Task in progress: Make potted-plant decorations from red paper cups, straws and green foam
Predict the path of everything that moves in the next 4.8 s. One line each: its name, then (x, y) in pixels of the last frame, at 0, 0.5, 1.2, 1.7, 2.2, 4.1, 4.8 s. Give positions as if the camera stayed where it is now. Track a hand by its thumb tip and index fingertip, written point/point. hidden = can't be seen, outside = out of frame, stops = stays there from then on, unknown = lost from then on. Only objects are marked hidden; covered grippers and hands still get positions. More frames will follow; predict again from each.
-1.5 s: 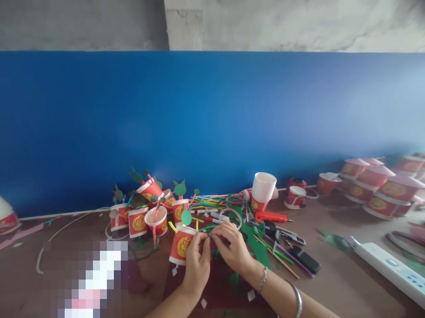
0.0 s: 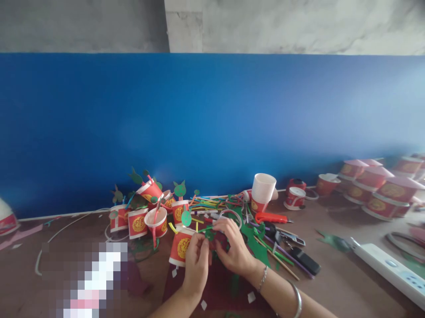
red paper cup with yellow straws and green foam top: (181, 247) (181, 247) (181, 247) (181, 247) (181, 247) (202, 230) (199, 231)
small green foam circle: (210, 234) (213, 242) (213, 236) (214, 236) hidden (225, 205) (217, 205)
right hand: (219, 240)/(213, 231) (214, 234)/(217, 241) (222, 222)/(222, 230) (225, 226)/(224, 229) (228, 227)/(225, 226) (227, 204)/(228, 208) (218, 202)/(221, 206)

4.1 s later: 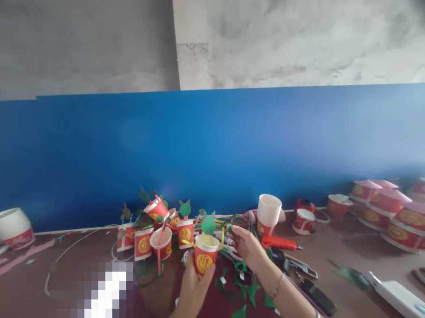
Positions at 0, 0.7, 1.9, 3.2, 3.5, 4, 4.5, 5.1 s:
small green foam circle: (230, 228) (221, 227) stops
right hand: (231, 226)/(232, 230) (222, 224)/(225, 228) (220, 229)/(225, 229) (217, 230)/(217, 220) (218, 226)/(215, 215) (217, 232)/(222, 239) (217, 233)/(224, 235) (214, 230)/(218, 237)

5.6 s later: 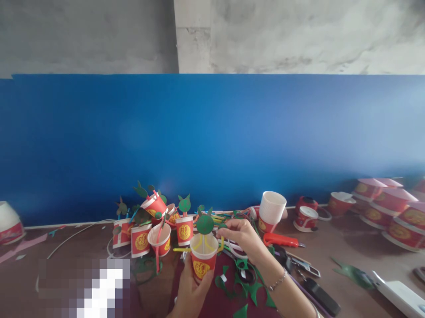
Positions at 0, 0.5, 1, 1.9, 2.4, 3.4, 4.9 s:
red paper cup with yellow straws and green foam top: (204, 257) (204, 257) (204, 247) (204, 233) stops
small green foam circle: (222, 226) (222, 227) (216, 217) (209, 205) stops
thin white tape roll: hidden hidden hidden (242, 241) (242, 241) (241, 241) (216, 244)
right hand: (217, 230)/(219, 237) (217, 229)/(221, 238) (219, 225)/(213, 226) (206, 237)/(206, 231) (220, 241)/(217, 236) (228, 253)/(224, 250) (216, 264)/(204, 249)

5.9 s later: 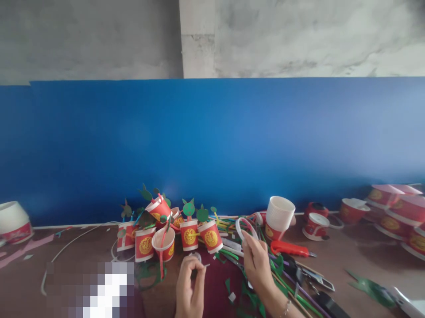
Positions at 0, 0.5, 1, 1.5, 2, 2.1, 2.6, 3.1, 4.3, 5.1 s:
small green foam circle: hidden hidden (207, 277) (214, 266) (213, 262) (213, 262) (213, 261) (212, 260) (211, 262) (213, 260)
thin white tape roll: (246, 232) (250, 246) stops
right hand: (244, 247)/(237, 235) (221, 266)/(217, 263) (221, 287)/(209, 274) (223, 267)/(221, 261) (218, 263)/(217, 269) (218, 262)/(217, 269) (216, 260)/(217, 270) (216, 261)/(213, 267) (217, 263)/(215, 263) (216, 260)/(215, 269)

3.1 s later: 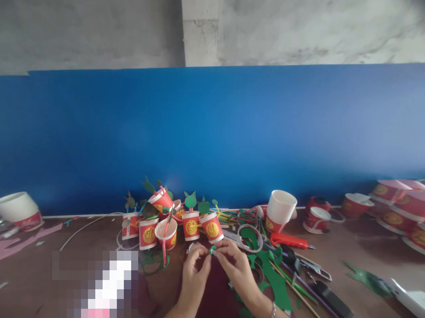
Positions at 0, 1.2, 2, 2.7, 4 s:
left hand: (210, 255)/(210, 259) (208, 254)/(211, 261) (213, 254)/(216, 257) (212, 253)/(212, 262) (215, 258)/(213, 268)
right hand: (216, 251)/(214, 256) (218, 252)/(215, 253) (217, 250)/(216, 258) (214, 252)/(215, 261) (218, 250)/(223, 264)

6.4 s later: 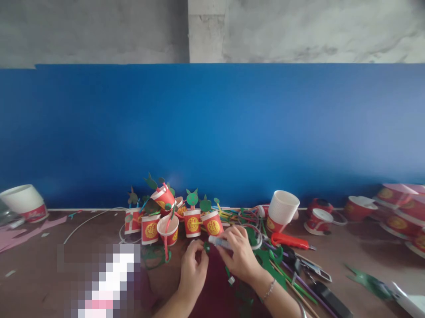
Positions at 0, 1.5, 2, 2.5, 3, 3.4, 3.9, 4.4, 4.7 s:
red paper cup with yellow straws and green foam top: (212, 224) (212, 224) (213, 226) (218, 232) (222, 234) (224, 233) (224, 234) stops
small green foam circle: (216, 201) (216, 201) (219, 206) (231, 206) (237, 210) (240, 210) (239, 210) (236, 211) (235, 212)
small green foam circle: (207, 247) (213, 248) (201, 237) (194, 234) (200, 221) (204, 220) stops
left hand: (205, 250)/(207, 250) (211, 250)/(210, 253) (198, 239)/(198, 242) (200, 235)/(195, 235) (205, 222)/(200, 225) (203, 222)/(201, 224) (206, 223)/(202, 226) (205, 222)/(195, 220) (205, 222)/(196, 219)
right hand: (222, 244)/(219, 240) (220, 249)/(216, 250) (215, 228)/(222, 212) (217, 239)/(234, 216) (219, 242)/(234, 216) (221, 239)/(236, 216) (220, 239)/(236, 216) (219, 242)/(234, 218) (219, 243)/(233, 218)

